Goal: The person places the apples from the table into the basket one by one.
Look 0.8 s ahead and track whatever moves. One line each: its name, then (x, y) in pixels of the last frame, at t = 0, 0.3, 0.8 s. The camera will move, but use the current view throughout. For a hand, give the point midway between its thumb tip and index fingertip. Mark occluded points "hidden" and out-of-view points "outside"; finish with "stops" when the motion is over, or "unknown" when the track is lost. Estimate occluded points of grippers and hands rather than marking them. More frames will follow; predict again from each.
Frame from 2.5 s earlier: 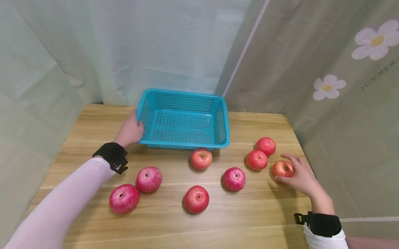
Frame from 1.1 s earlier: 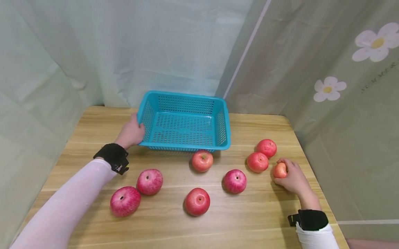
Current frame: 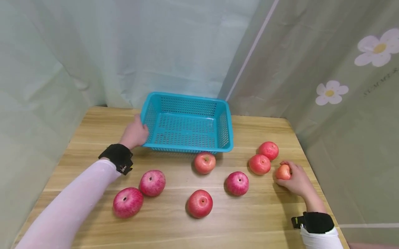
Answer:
red-yellow apple: (285, 173) (288, 165) (273, 146)
right hand: (273, 172) (278, 165) (261, 145)

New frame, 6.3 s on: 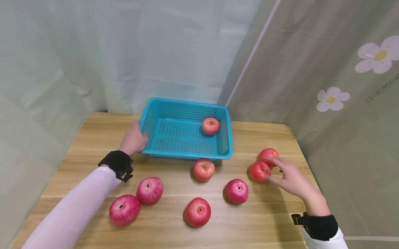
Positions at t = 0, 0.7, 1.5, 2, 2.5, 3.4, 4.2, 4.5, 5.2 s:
red apple: (259, 172) (259, 172) (258, 175) (258, 176) (258, 176) (262, 164) (237, 144) (220, 142) (209, 143)

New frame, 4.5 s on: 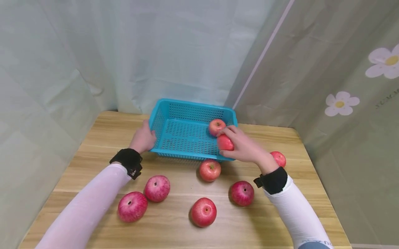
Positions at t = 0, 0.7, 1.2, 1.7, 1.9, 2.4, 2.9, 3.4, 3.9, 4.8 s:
red apple: (226, 143) (216, 144) (214, 147) stops
right hand: (213, 144) (203, 146) (202, 150) (200, 150) (200, 150) (200, 150) (199, 148) (200, 145) (207, 141) (259, 149)

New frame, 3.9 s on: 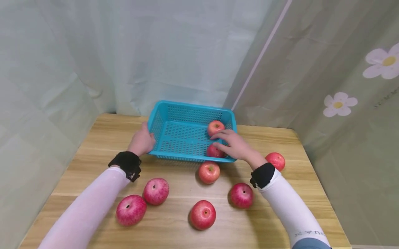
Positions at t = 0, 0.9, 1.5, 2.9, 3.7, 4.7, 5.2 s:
red apple: (275, 162) (275, 162) (272, 162) (270, 160) (270, 159) (257, 135) (239, 126)
right hand: (206, 143) (258, 150) (256, 161) (255, 160) (257, 158) (242, 133) (224, 125)

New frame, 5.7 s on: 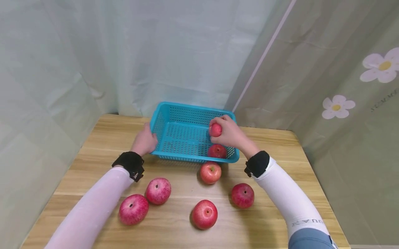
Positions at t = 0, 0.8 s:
red apple: (217, 130) (201, 136)
right hand: (204, 134) (187, 140)

